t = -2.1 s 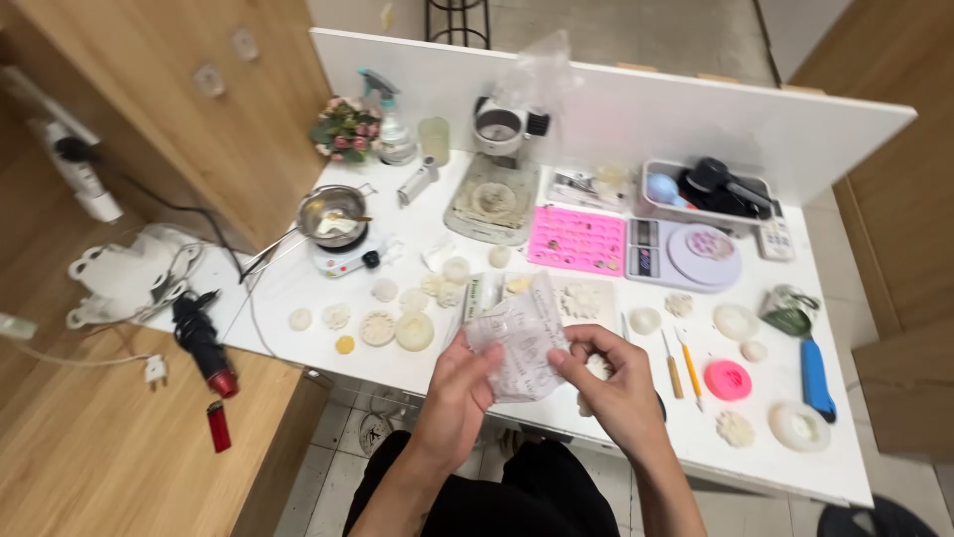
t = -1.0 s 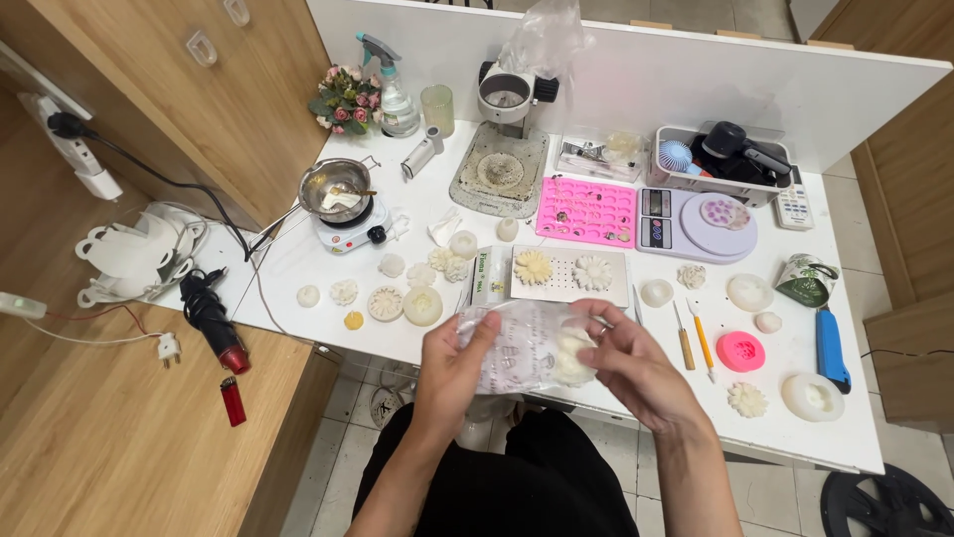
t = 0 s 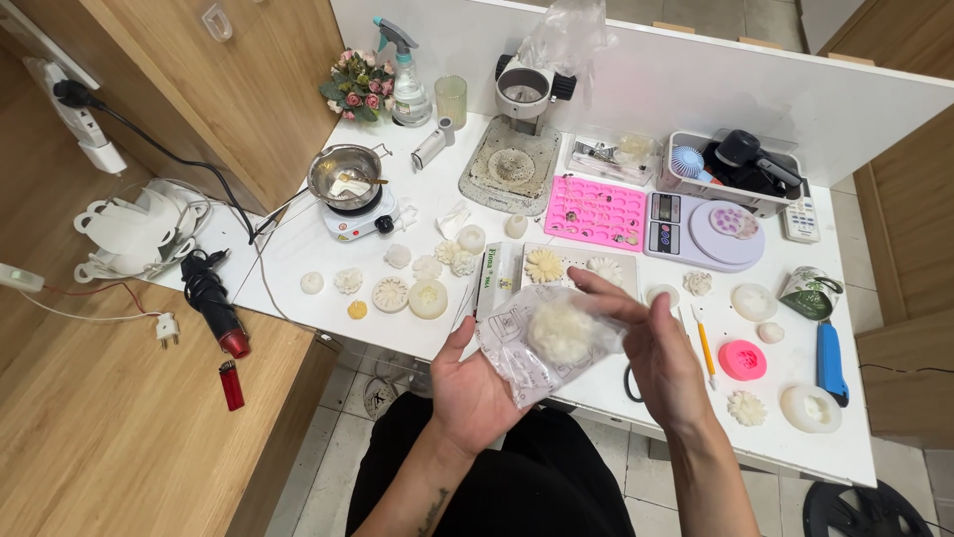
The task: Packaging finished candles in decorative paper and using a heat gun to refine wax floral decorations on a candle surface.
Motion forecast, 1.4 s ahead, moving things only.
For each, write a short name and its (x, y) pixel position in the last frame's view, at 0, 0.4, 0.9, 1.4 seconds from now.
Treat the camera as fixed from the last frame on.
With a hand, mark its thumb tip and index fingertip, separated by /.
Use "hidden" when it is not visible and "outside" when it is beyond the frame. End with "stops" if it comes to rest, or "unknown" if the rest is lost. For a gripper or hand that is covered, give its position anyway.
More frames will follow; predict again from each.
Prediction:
clear printed plastic bag: (543, 342) (536, 326) (586, 341) (569, 322)
white wax flower candle: (560, 331) (537, 335) (589, 359) (562, 338)
left hand: (468, 315)/(542, 294) (461, 314)/(525, 278) (562, 328)/(539, 251) (544, 327)/(539, 294)
right hand: (659, 291)/(578, 303) (606, 317)/(600, 308) (631, 307)/(651, 254) (593, 337)/(601, 306)

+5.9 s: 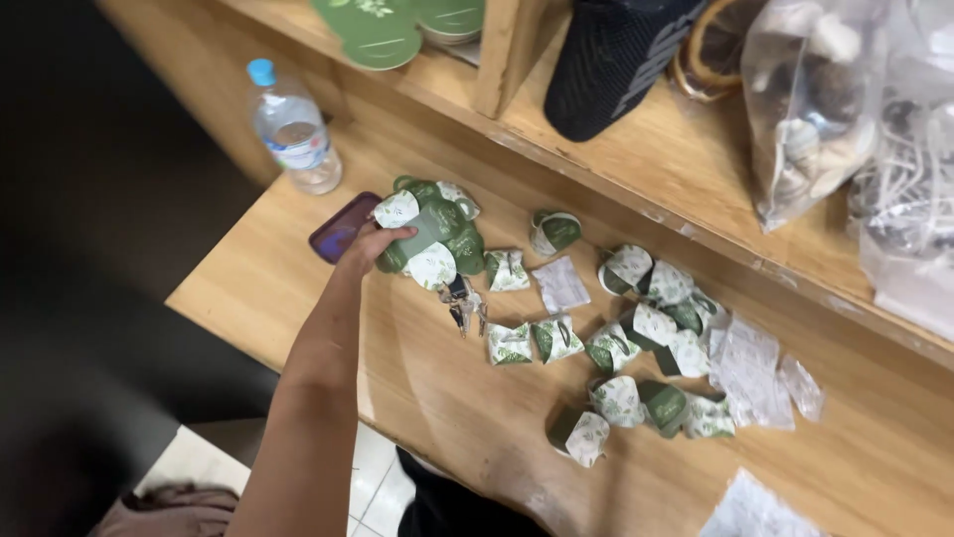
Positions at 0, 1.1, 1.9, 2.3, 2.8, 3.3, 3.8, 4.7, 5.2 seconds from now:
stack of flat green leaf-print box blanks: (426, 234) (647, 453) outside outside outside stops
left hand: (414, 232)/(406, 221) (613, 454)/(602, 405) outside outside outside outside outside outside outside
right hand: (861, 523)/(855, 500) outside outside outside outside outside outside outside outside

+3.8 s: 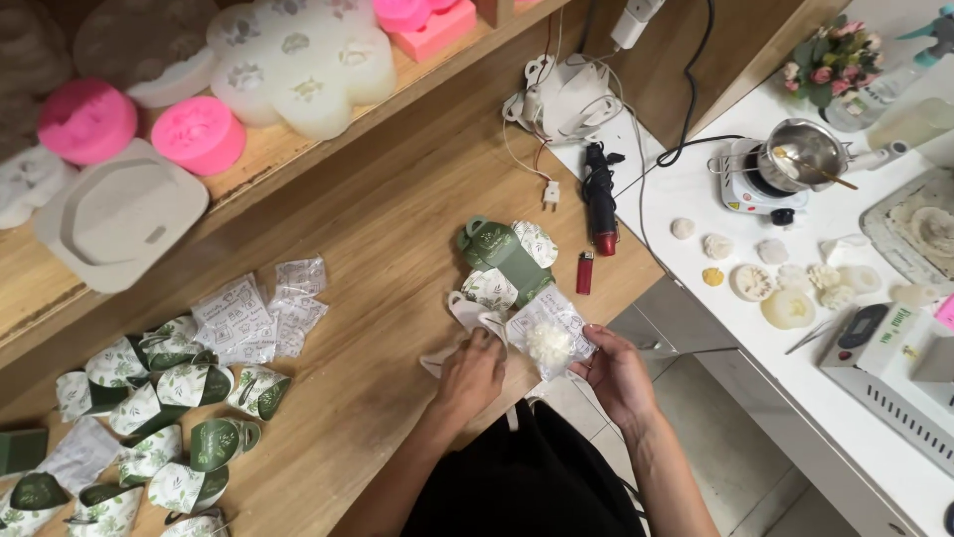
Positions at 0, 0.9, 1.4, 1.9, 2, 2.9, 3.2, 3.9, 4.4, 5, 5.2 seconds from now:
clear printed plastic bag: (549, 333) (502, 336) (491, 362) (491, 363) (488, 362) (481, 364) (473, 362) hidden hidden hidden hidden
white wax flower candle: (550, 345) (507, 349) (491, 367) (490, 364) (485, 362) (481, 365) (473, 364) hidden hidden hidden hidden
green leaf-print folding gift box: (470, 340) (450, 354) (450, 354) (450, 354) (450, 354) (461, 349) (465, 346) (478, 347) (470, 350) stops
left hand: (495, 366)/(496, 343) (501, 328)/(500, 327) (495, 326)/(494, 313) (499, 379)/(497, 332) (497, 387)/(495, 339) (482, 369)/(465, 330) (472, 332)/(464, 292) (471, 363)/(470, 357) (470, 364)/(470, 358) (473, 365)/(477, 357) (469, 367)/(476, 342)
right hand: (592, 328)/(581, 328) (534, 330)/(525, 334) (505, 366)/(500, 357) (505, 351)/(497, 354) (500, 348)/(494, 354) (484, 416)/(482, 379) (467, 399)/(475, 388) (533, 367)/(527, 329) (498, 364)/(491, 353) (497, 364)/(493, 348) (489, 367)/(485, 353)

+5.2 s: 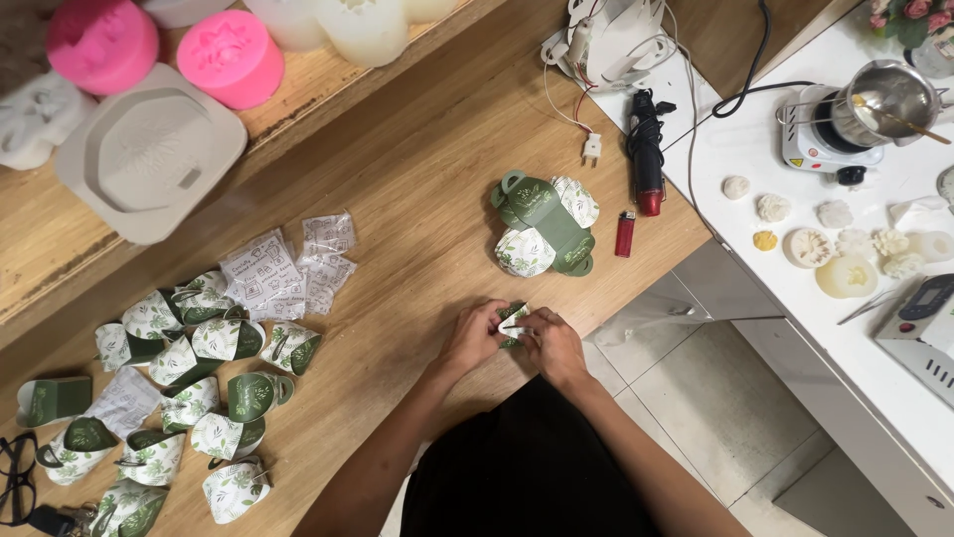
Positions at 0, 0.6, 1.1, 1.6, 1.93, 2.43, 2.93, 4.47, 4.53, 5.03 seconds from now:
green leaf-print folding gift box: (513, 324) (503, 331) (503, 330) (511, 329) (510, 328) (591, 340) outside outside outside outside
left hand: (503, 337)/(511, 311) (501, 337)/(505, 324) (462, 322)/(470, 318) (496, 332)/(502, 323) (496, 333)/(500, 326) (548, 340)/(548, 337) (856, 418)/(837, 353) outside outside outside
right hand: (524, 337)/(520, 323) (523, 333)/(523, 328) (522, 331)/(521, 325) (523, 331)/(521, 325) (519, 341)/(508, 319) (557, 349)/(574, 303) (843, 443)/(904, 412) outside unknown

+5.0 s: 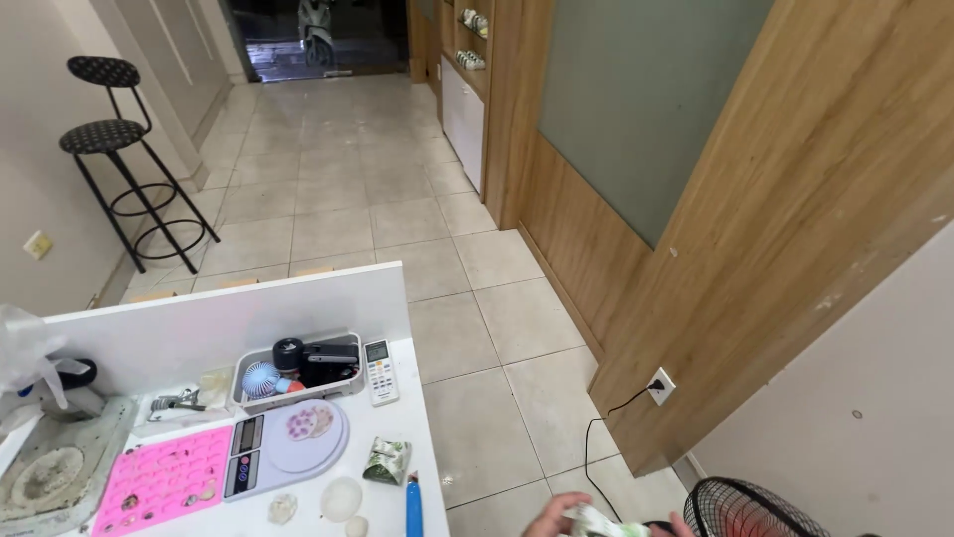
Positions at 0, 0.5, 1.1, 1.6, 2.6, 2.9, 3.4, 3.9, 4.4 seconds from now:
green leaf-print folding gift box: (604, 525) (583, 412) (487, 192) (434, 122) (403, 10) (386, 7) outside (429, 19) (453, 29)
left hand: (580, 527)/(585, 493) (565, 411)/(559, 389) (481, 199)/(470, 197) (427, 141)/(417, 140) (402, 8)/(396, 10) (387, 6)/(380, 9) outside (428, 21)/(427, 17) (452, 33)/(453, 28)

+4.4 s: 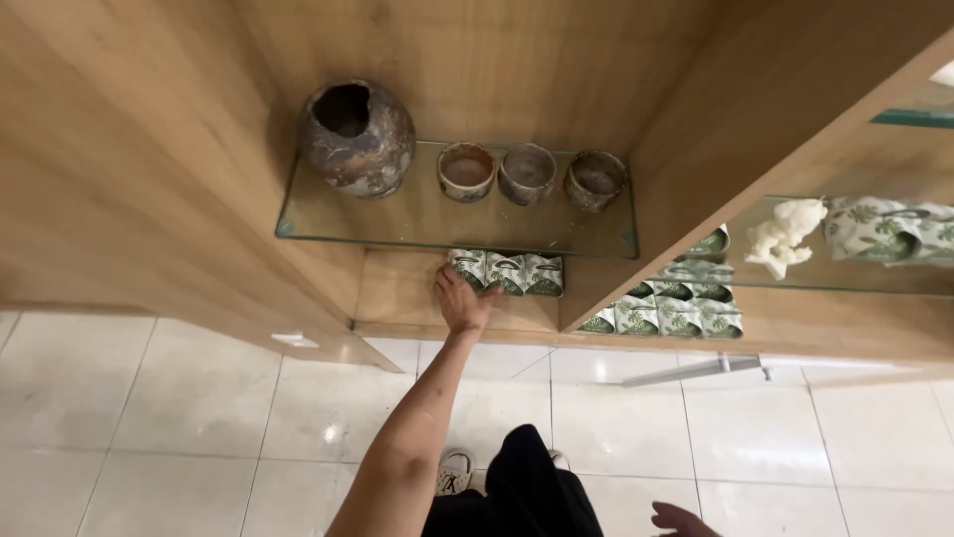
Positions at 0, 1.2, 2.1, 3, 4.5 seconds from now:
left hand: (503, 288)/(448, 264) outside outside outside outside
right hand: (660, 530)/(654, 503) outside outside outside outside

